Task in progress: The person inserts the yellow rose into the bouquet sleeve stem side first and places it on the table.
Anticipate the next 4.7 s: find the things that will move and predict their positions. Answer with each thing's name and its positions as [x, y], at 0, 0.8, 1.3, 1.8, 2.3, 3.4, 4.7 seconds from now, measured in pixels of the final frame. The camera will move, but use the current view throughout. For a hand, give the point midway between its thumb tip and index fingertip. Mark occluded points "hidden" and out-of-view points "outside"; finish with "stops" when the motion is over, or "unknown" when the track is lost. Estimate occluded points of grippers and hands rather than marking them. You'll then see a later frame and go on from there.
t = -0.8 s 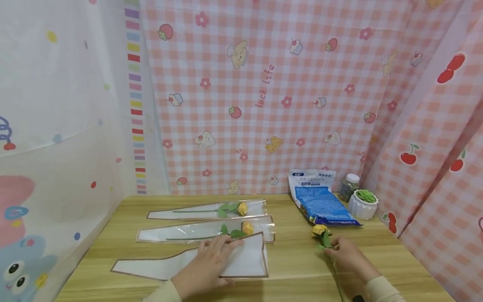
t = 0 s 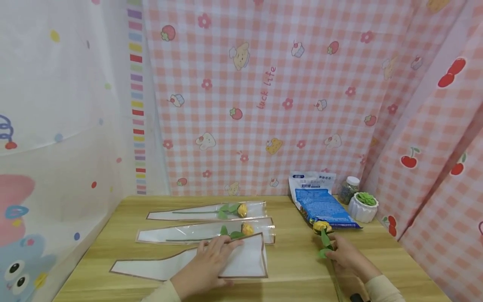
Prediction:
yellow rose: [325, 241] [337, 212] [323, 214] [316, 212] [310, 215] [286, 222] [267, 234]
left hand: [239, 257] [240, 257] [241, 255] [240, 253] [240, 251] [237, 244] [238, 243]
right hand: [321, 239] [335, 201] [321, 204] [311, 206] [311, 205] [304, 204] [285, 223]

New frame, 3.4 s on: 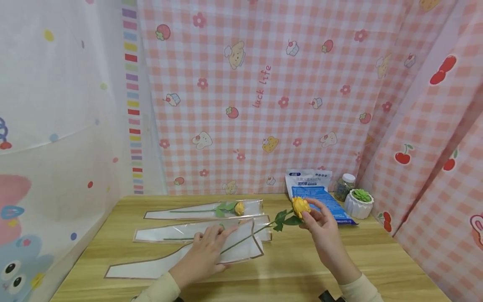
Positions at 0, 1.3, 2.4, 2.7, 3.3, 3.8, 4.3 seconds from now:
yellow rose: [282, 219] [263, 231] [246, 242] [242, 246] [235, 249] [231, 252] [236, 255]
right hand: [300, 202] [281, 220] [267, 230] [264, 231] [256, 236] [252, 238] [260, 241]

